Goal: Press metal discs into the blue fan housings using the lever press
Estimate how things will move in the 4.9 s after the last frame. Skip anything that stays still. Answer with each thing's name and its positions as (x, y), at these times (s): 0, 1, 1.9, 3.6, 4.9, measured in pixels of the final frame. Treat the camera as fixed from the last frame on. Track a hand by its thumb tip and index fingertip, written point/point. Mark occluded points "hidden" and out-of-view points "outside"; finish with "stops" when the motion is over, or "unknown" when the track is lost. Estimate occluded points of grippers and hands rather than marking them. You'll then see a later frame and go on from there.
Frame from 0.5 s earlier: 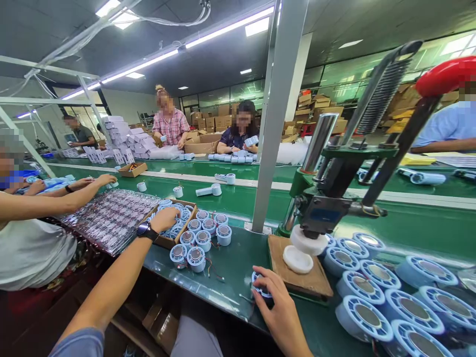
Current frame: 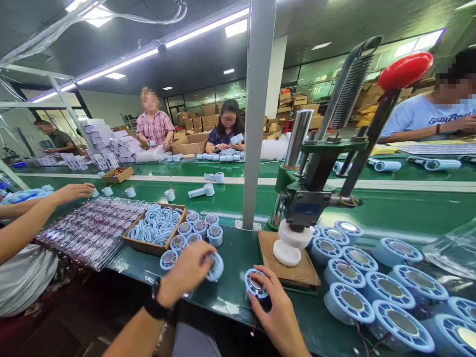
blue fan housing: (257, 284) (269, 295) (263, 295) outside outside
blue slotted ring cover: (213, 266) (238, 280) (262, 290) outside outside
left hand: (206, 252)/(212, 248) (238, 293)/(237, 258) (265, 307)/(265, 271) (271, 274)/(269, 243) unknown
right hand: (254, 290)/(249, 276) (267, 303)/(265, 282) (272, 312)/(262, 274) (400, 123)/(403, 99) (474, 259)/outside

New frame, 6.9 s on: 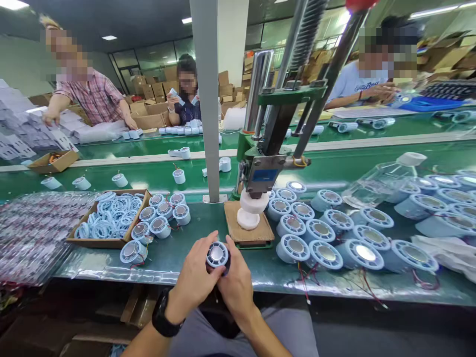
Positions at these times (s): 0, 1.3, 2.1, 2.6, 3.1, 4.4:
press lever with red knob: (331, 74) (315, 87) (329, 71) stops
blue fan housing: (216, 259) (248, 216) (244, 210) (248, 210) (331, 167) hidden
blue slotted ring cover: (216, 254) (251, 211) (249, 206) (255, 208) (338, 162) hidden
left hand: (216, 265)/(218, 233) (263, 216)/(256, 202) (255, 224)/(246, 202) (227, 211)/(230, 200) (226, 211)/(230, 203) (218, 206)/(224, 204)
right hand: (218, 260)/(226, 237) outside (329, 100)/(378, 7) (248, 218)/(266, 197) (327, 166)/(330, 158) (290, 146)/(284, 152)

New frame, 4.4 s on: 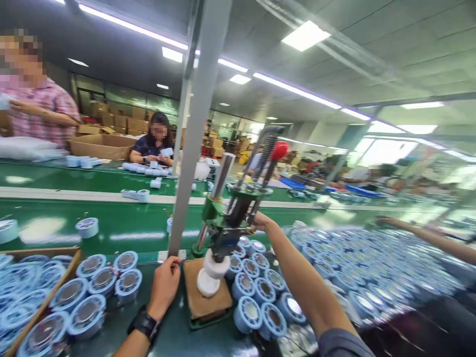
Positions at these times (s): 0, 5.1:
left hand: (174, 267)/(181, 264) (5, 265)/(6, 260)
right hand: (239, 208)/(234, 212) outside/(158, 345)

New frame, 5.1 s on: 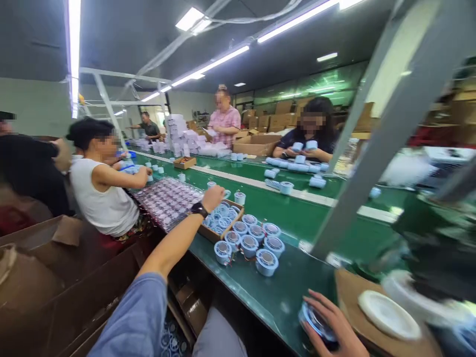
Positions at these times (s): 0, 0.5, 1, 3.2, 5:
blue fan housing: (318, 321) (349, 338) (337, 325) (452, 321) outside
blue fan housing: hidden hidden hidden (265, 203) (302, 269)
blue slotted ring cover: hidden (299, 305) (339, 319) (457, 312) outside
left hand: (226, 196)/(225, 195) (287, 302)/(295, 292) (318, 334)/(327, 295) (279, 203)/(275, 198) (278, 297)/(286, 299)
right hand: (307, 321)/(300, 302) (327, 347)/(320, 322) (314, 340)/(331, 308) unknown

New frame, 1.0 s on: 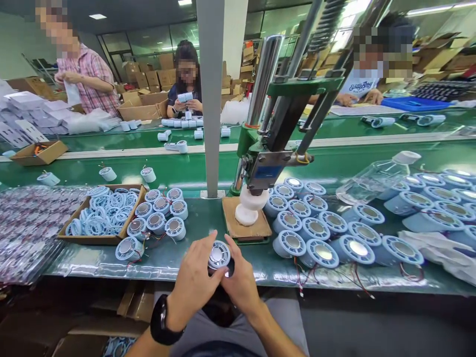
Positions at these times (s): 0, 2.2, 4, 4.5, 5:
press lever with red knob: (335, 74) (403, 81) (337, 67) stops
blue fan housing: (219, 259) (257, 223) (334, 198) (338, 206) (338, 206)
blue fan housing: hidden (162, 174) (201, 219) (199, 220) (221, 256)
blue slotted ring cover: (219, 254) (258, 215) (335, 195) (340, 202) (340, 202)
left hand: (218, 264)/(215, 232) (173, 169)/(169, 165) (191, 256)/(198, 251) (195, 268)/(196, 246) (194, 263)/(187, 237)

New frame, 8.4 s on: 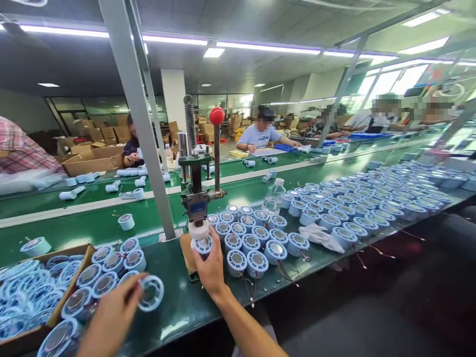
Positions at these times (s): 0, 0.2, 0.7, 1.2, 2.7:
blue fan housing: (202, 246) (220, 262) (291, 229) (278, 232) hidden
blue fan housing: (135, 262) (135, 262) (135, 262) (135, 262) (171, 294)
blue slotted ring cover: (202, 242) (222, 260) (290, 226) (278, 228) hidden
blue slotted ring cover: (150, 293) (168, 293) (170, 299) (173, 300) (177, 301)
left hand: (134, 277)/(140, 271) (163, 289)/(167, 282) (166, 310)/(170, 283) (172, 312)/(171, 283) (170, 314)/(175, 273)
right hand: (196, 250)/(207, 228) (215, 264)/(219, 242) (280, 222)/(285, 220) (272, 221)/(270, 212) (180, 309)/(179, 273)

